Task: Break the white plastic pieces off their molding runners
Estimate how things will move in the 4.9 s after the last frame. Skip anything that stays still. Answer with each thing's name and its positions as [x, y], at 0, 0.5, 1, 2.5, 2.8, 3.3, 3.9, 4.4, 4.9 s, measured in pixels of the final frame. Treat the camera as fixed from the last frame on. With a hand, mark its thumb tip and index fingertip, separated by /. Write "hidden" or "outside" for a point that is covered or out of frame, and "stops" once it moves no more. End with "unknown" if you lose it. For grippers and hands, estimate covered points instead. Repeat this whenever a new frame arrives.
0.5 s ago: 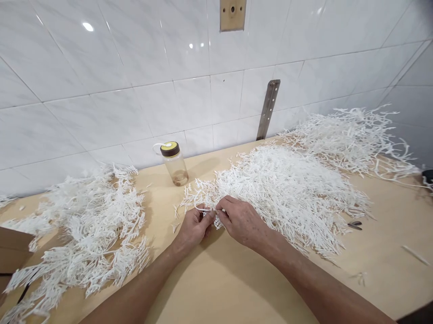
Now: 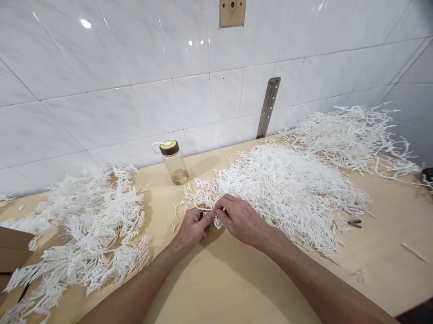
white plastic branched runner: [201, 198] [201, 200] [199, 196] [195, 196] [196, 196] [196, 194] [191, 197] stops
left hand: [218, 210]/[209, 225] [219, 210]/[212, 219] [214, 204]/[207, 212] [213, 204]/[205, 216] stops
right hand: [221, 210]/[218, 216] [234, 193]/[235, 195] [217, 210]/[216, 214] [225, 201]/[224, 203] [215, 210]/[213, 212] [215, 208]/[212, 211] [219, 209]/[218, 212] [219, 199]/[218, 204] [220, 197]/[221, 198]

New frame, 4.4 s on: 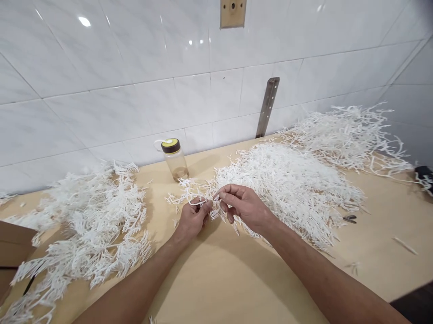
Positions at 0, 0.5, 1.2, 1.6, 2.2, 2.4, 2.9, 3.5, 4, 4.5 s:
right hand: [220, 194]/[219, 200] [221, 193]/[221, 194] [234, 181]/[234, 186] [220, 201]/[216, 204] [215, 212]/[215, 217] [215, 213]/[215, 219] [218, 214]/[220, 219] [217, 207]/[218, 213] [216, 208]/[214, 213] [215, 207]/[215, 215]

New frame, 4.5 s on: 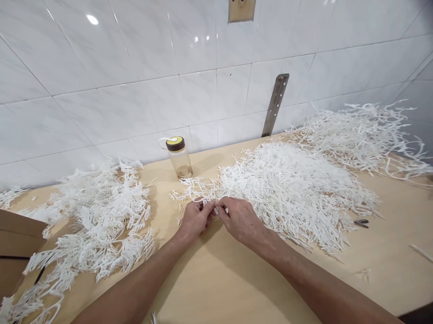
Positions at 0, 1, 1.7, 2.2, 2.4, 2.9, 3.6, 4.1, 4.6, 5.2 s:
right hand: [219, 206]/[219, 214] [225, 201]/[224, 205] [219, 209]/[217, 210] [221, 211]/[220, 215] [222, 211]/[221, 215] [221, 210]/[221, 215] [231, 195]/[231, 197] [218, 204]/[215, 201] [216, 206]/[216, 212] [228, 194]/[230, 198]

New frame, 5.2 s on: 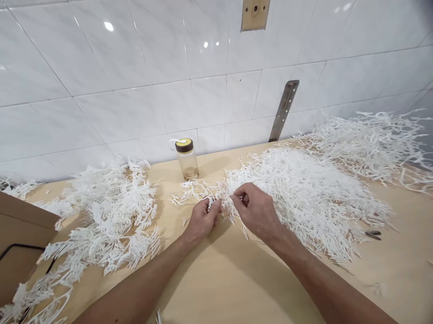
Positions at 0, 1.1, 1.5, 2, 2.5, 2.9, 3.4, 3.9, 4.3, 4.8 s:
left hand: [222, 200]/[220, 211] [216, 196]/[222, 191] [220, 198]/[221, 207] [223, 204]/[225, 205] [219, 198]/[220, 208] [222, 203]/[223, 207] [220, 213]/[223, 204] [222, 203]/[221, 203] [219, 200]/[220, 205] [219, 200]/[220, 206]
right hand: [236, 196]/[237, 201] [226, 207]/[222, 208] [224, 203]/[224, 205] [222, 198]/[226, 202] [221, 203]/[225, 206] [225, 199]/[227, 204] [224, 198]/[226, 204] [227, 196]/[227, 197] [224, 199]/[226, 205] [224, 201]/[224, 204]

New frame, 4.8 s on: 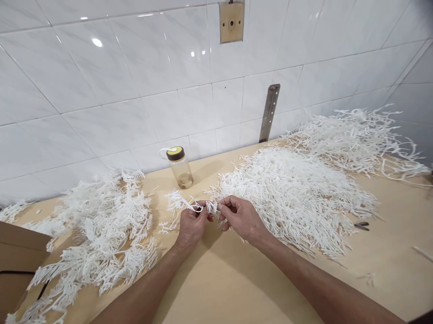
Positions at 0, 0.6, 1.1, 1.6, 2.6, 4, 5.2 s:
left hand: [212, 206]/[213, 212] [213, 207]/[211, 217] [215, 206]/[214, 210] [215, 208]/[214, 217] [214, 206]/[212, 214] [217, 213]/[217, 215] [223, 215]/[222, 226]
right hand: [217, 207]/[218, 210] [233, 205]/[231, 208] [225, 205]/[225, 209] [223, 212]/[220, 214] [230, 201]/[229, 203] [233, 197]/[231, 195] [225, 212]/[221, 217]

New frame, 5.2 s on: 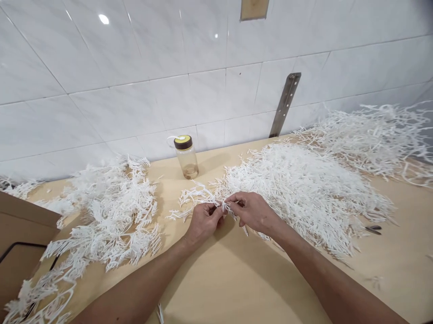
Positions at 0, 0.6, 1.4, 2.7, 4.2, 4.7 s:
left hand: [229, 207]/[227, 217] [227, 203]/[221, 217] [223, 201]/[220, 214] [228, 206]/[226, 213] [228, 212]/[225, 223] [226, 212]/[227, 221]
right hand: [231, 204]/[226, 209] [230, 205]/[228, 211] [230, 199]/[226, 203] [240, 193]/[237, 195] [244, 189]/[245, 190] [228, 196]/[227, 195]

